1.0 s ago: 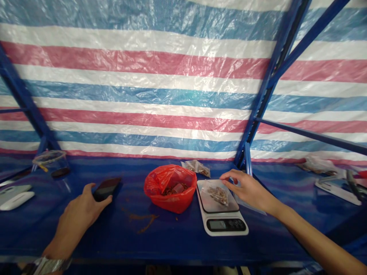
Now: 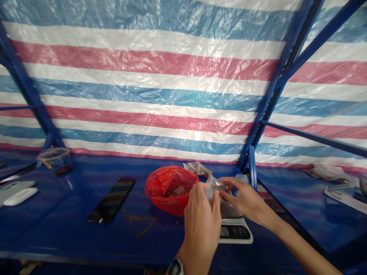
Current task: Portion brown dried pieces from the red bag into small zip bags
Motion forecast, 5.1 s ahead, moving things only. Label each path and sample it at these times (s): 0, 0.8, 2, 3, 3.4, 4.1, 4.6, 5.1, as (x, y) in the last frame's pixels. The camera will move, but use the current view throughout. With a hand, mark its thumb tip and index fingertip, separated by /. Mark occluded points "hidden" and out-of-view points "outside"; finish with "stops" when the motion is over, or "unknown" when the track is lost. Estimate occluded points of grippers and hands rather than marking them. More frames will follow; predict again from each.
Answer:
small clear zip bag: (213, 188) (153, 186) (163, 185) (163, 180) (188, 181) (224, 199) stops
small clear scoop cup: (180, 190) (178, 189) (184, 172) (180, 185) hidden hidden hidden hidden
left hand: (213, 191)/(210, 189) (157, 184)/(154, 183) (166, 180)/(163, 175) (169, 181)/(163, 172) (193, 185)/(183, 165) (199, 188)/(190, 167) (196, 185)/(194, 172) (194, 184)/(194, 174)
right hand: (218, 190)/(216, 182) (183, 192)/(171, 195) (186, 176)/(181, 168) (183, 186)/(176, 176) (194, 174)/(192, 175) (217, 178)/(209, 174) (234, 171)/(227, 171) (233, 171)/(226, 171)

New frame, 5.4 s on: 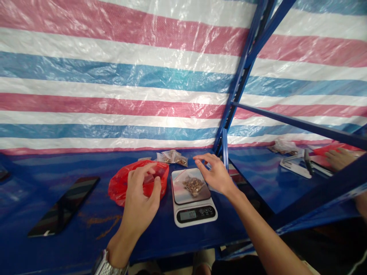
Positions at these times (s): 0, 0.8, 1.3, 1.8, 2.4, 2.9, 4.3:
small clear zip bag: (193, 186) (186, 172) (187, 176) (186, 177) (182, 177) (184, 157) hidden
left hand: (156, 177)/(157, 167) (183, 163)/(185, 163) (182, 167)/(185, 167) (181, 168)/(184, 169) (176, 169)/(179, 167) (142, 167)/(146, 161) (170, 187)/(165, 165)
right hand: (196, 162)/(192, 161) (188, 165)/(191, 155) (193, 162)/(190, 166) (187, 166)/(186, 169) (182, 166)/(180, 169) (180, 143)/(183, 148) (160, 171)/(167, 166)

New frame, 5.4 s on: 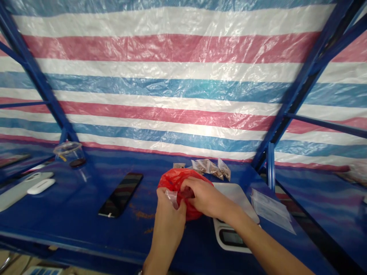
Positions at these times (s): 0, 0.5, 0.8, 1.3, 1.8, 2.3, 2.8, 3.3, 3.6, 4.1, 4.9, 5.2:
red plastic bag: (183, 191) (185, 190) (187, 188) (187, 190) (187, 186) (183, 185) (183, 185) (183, 185) (183, 185) (183, 185) (188, 184) (187, 186)
small clear zip bag: (171, 199) (164, 196) (167, 196) (164, 191) (163, 188) (167, 179) (182, 185) (179, 186) (177, 186) (171, 193) (164, 192) (164, 191)
small clear scoop cup: (187, 192) (188, 192) (189, 191) (190, 189) (187, 185) (193, 177) (189, 178) (185, 181) (182, 181) (184, 184) (186, 188) (187, 186)
left hand: (180, 198)/(172, 192) (170, 202)/(164, 188) (174, 204)/(169, 189) (175, 198)/(168, 185) (175, 190)/(167, 180) (178, 179)/(171, 168) (185, 183)/(186, 182) (188, 184)/(186, 179) (187, 183)/(184, 181) (177, 189)/(169, 191) (173, 200)/(168, 191) (172, 197)/(169, 191)

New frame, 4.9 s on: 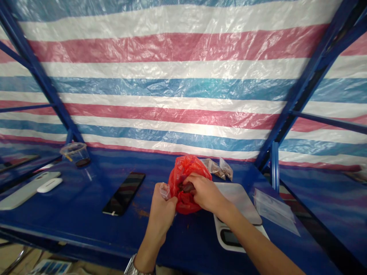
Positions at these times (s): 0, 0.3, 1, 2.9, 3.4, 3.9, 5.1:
red plastic bag: (189, 184) (188, 185) (191, 186) (186, 185) (188, 185) (190, 187) (195, 188)
small clear zip bag: (165, 192) (166, 191) (173, 171) (159, 188) (156, 192) hidden (168, 191)
small clear scoop cup: (188, 187) (188, 185) (192, 167) (191, 186) (178, 194) (181, 187) (195, 192)
left hand: (174, 200)/(169, 190) (173, 197)/(170, 191) (184, 169)/(172, 162) (165, 199)/(161, 186) (176, 187)/(166, 190) unknown
right hand: (197, 193)/(184, 187) (191, 193)/(180, 188) (193, 171)/(189, 165) (196, 191)/(188, 184) (174, 202)/(171, 197) (178, 190)/(178, 184) (204, 199)/(193, 191)

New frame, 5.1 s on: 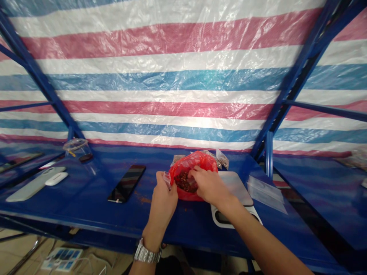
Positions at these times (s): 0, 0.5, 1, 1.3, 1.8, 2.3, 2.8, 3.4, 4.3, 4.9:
small clear zip bag: (167, 180) (163, 180) (162, 180) (159, 176) (164, 175) (181, 176) (178, 176) (168, 180) (161, 180) (166, 181)
small clear scoop cup: (192, 180) (187, 180) (185, 180) (185, 170) (189, 160) (186, 169) (182, 169) (182, 179) (188, 169) (184, 178)
left hand: (174, 184)/(170, 179) (177, 177)/(171, 173) (177, 175)/(170, 172) (173, 172)/(164, 168) (177, 168)/(165, 162) (188, 173)/(182, 169) (186, 172)/(181, 171) (177, 176)/(167, 178) (166, 182)/(161, 177) (172, 180)/(167, 178)
right hand: (200, 186)/(191, 180) (191, 185)/(186, 178) (187, 185)/(180, 179) (188, 174)/(183, 170) (192, 164)/(186, 159) (193, 170)/(180, 164) (191, 169)/(176, 164) (184, 183)/(176, 183) (193, 173)/(183, 167) (189, 181)/(182, 176)

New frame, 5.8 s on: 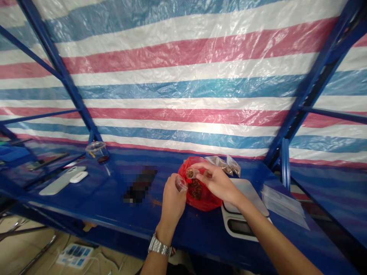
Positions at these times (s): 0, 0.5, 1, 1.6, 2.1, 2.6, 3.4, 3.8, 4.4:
small clear zip bag: (180, 184) (182, 184) (173, 181) (186, 182) (188, 187) (197, 204) (196, 203) (182, 194) (185, 196)
small clear scoop cup: (192, 173) (186, 178) (196, 170) (200, 184) (201, 182) (202, 183) (205, 186) (201, 188) (199, 190)
left hand: (185, 184)/(184, 183) (186, 184)/(185, 182) (181, 175)/(176, 178) (194, 178)/(191, 177) (189, 184)/(188, 188) (204, 201)/(202, 209) (199, 197)/(198, 203) (189, 189)/(186, 195) (190, 201)/(187, 196)
right hand: (198, 175)/(190, 170) (192, 178)/(181, 176) (201, 173)/(193, 167) (206, 184)/(195, 182) (210, 185)/(198, 181) (213, 184)/(202, 177) (215, 189)/(200, 184) (205, 190)/(197, 187) (204, 196)/(196, 191)

